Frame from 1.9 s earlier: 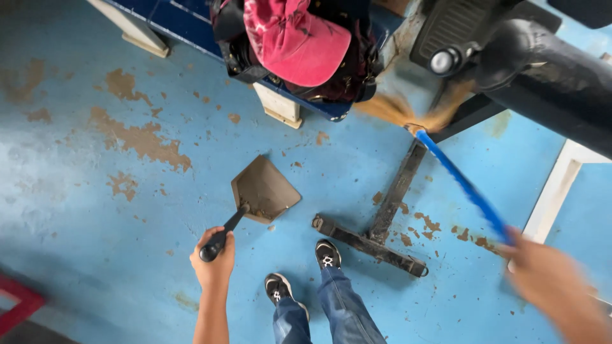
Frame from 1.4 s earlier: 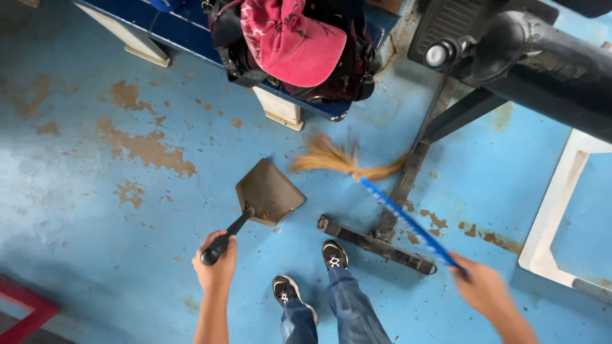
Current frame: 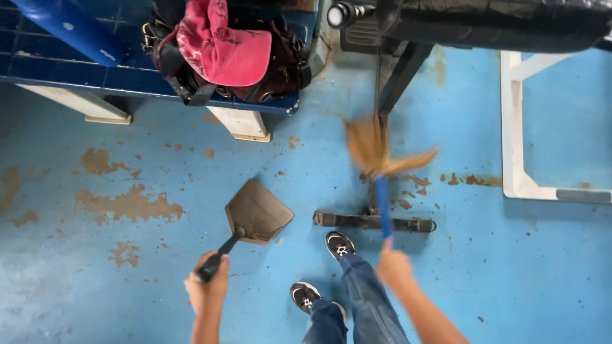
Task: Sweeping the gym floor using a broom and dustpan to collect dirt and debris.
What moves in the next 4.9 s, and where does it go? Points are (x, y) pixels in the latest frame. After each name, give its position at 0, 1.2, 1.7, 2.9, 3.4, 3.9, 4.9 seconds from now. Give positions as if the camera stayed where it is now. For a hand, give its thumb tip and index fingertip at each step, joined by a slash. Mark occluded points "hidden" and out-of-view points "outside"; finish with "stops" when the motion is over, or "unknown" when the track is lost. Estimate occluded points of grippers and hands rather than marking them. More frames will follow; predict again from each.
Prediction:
straw broom with blue handle: (381, 182) (330, 177) (313, 198) (305, 238) (342, 219) (292, 279) (302, 292)
gray-brown dustpan with long black handle: (253, 217) (251, 223) (258, 219) (248, 268) (240, 296) (232, 311) (232, 341)
left hand: (222, 261)/(215, 254) (252, 259)/(245, 254) (251, 258)/(244, 255) (227, 306)/(220, 306) (234, 341)/(225, 337) outside outside
right hand: (385, 265)/(392, 241) (412, 309)/(410, 288) (379, 281)/(374, 269) (450, 285)/(429, 263) (386, 261)/(382, 248) (399, 295)/(384, 277) (424, 332)/(413, 307)

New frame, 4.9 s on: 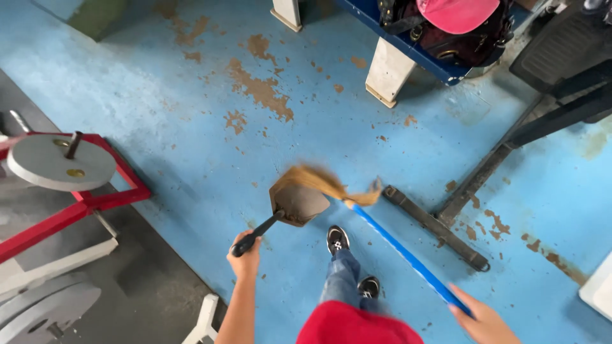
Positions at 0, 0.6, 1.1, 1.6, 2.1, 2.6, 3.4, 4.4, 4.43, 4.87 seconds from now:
straw broom with blue handle: (361, 212) (455, 303) (294, 232) (327, 176) (252, 217) (319, 102) (288, 116) (307, 216) (311, 225) (248, 181)
gray-brown dustpan with long black handle: (293, 204) (267, 175) (250, 182) (213, 204) (195, 212) (190, 179) (214, 157) (299, 283) (303, 287) (320, 326)
left hand: (258, 241)/(253, 232) (233, 202)/(234, 192) (230, 205)/(229, 195) (165, 245)/(158, 242) (174, 245)/(169, 245) (156, 217)/(154, 218) (215, 207)/(211, 210) (327, 305)/(325, 309) (330, 308)/(327, 312) outside
right hand: (453, 308)/(450, 287) outside (323, 304)/(324, 293) (369, 248)/(374, 236) (314, 246)/(311, 240) (379, 170)/(381, 160) (406, 98)/(396, 89) (359, 160)/(343, 167) (360, 161)/(343, 170) (314, 77)/(293, 78)

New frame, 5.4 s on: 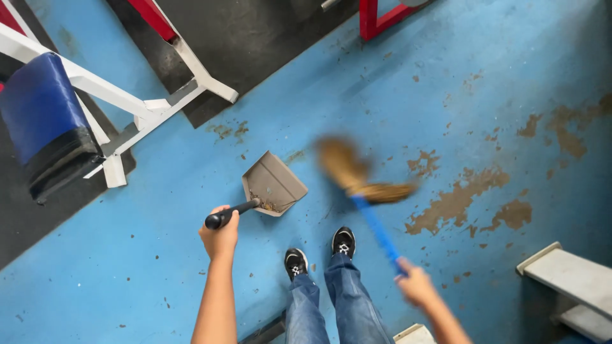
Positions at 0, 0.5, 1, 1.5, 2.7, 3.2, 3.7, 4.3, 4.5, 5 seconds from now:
straw broom with blue handle: (361, 204) (370, 179) (377, 155) hidden (394, 43) (306, 85) (234, 101) (235, 80) (181, 78) (191, 80)
gray-brown dustpan with long black handle: (270, 189) (277, 172) (285, 147) (246, 163) (274, 106) (175, 120) (144, 111) (138, 112) (105, 108) (67, 112)
left hand: (233, 216)/(229, 209) (217, 207)/(210, 205) (252, 173)/(244, 169) (193, 211)/(186, 211) (242, 149)/(234, 147) (169, 150)/(161, 145) (151, 125)/(146, 122) (112, 147)/(107, 143) (78, 154)/(73, 151) (57, 142)/(55, 135)

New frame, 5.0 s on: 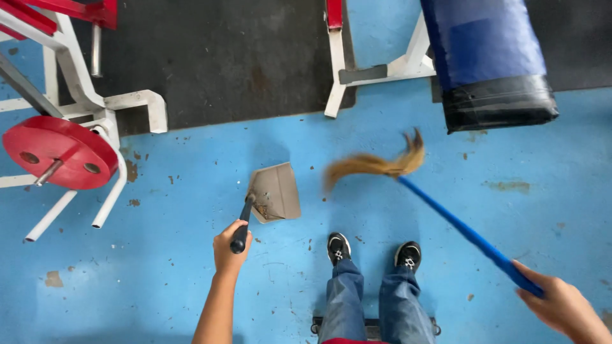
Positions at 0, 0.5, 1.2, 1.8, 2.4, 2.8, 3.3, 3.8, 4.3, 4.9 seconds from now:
straw broom with blue handle: (408, 184) (382, 215) (367, 165) (263, 226) (322, 157) (235, 185) (336, 84) (256, 108) (264, 60) (213, 66)
gray-brown dustpan with long black handle: (269, 195) (262, 195) (208, 192) (190, 203) (167, 184) (169, 168) (174, 117) (166, 55) (165, 58) (131, 99)
left hand: (250, 236)/(249, 225) (249, 229)/(248, 219) (182, 236)/(177, 227) (172, 226)/(171, 218) (143, 211)/(138, 207) (152, 190)/(147, 189) (128, 136)/(124, 136) (132, 79)/(128, 73) (107, 94)/(102, 91) (101, 134)/(98, 136)
right hand: (545, 294)/(541, 268) (401, 287)/(405, 275) (448, 277)/(454, 255) (309, 272)/(306, 268) (339, 212)/(346, 204) (295, 222)/(293, 213) (372, 149)/(378, 146) (266, 158)/(275, 153) (322, 127)/(328, 119) (242, 98)/(246, 93)

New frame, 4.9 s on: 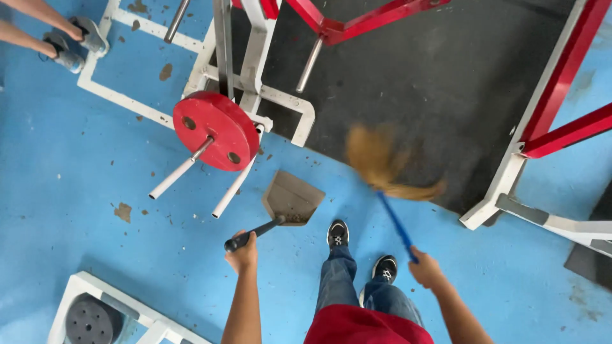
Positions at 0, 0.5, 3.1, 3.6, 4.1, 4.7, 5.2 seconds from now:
straw broom with blue handle: (383, 199) (359, 180) hidden hidden (572, 235) (551, 244) (603, 216)
gray-brown dustpan with long black handle: (290, 204) (281, 193) hidden hidden outside outside outside
right hand: (414, 262)/(412, 248) (454, 268)/(449, 251) unknown

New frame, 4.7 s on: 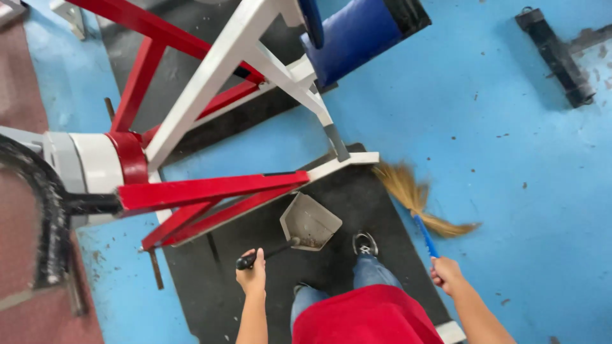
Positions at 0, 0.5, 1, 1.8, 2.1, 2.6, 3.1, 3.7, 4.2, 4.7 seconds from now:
straw broom with blue handle: (420, 222) (376, 209) (446, 272) (386, 262) (448, 279) (303, 269) (350, 273) (232, 300) (298, 229) (177, 293)
gray-brown dustpan with long black handle: (307, 226) (323, 205) (319, 217) (309, 238) (301, 242) (256, 258) (214, 270) (168, 272) (127, 281) (84, 292)
left hand: (260, 255)/(257, 255) (286, 231)/(279, 227) (271, 233)/(264, 227) (251, 261)/(244, 256) (233, 269)/(228, 262) (207, 284)/(200, 278) (166, 304)/(161, 297) (123, 321)/(118, 313) outside outside
right hand: (434, 261)/(433, 267) (396, 261)/(393, 251) outside outside (433, 328)/(436, 321) (330, 330)/(327, 314) outside outside (301, 281)/(304, 276) outside/(204, 341)

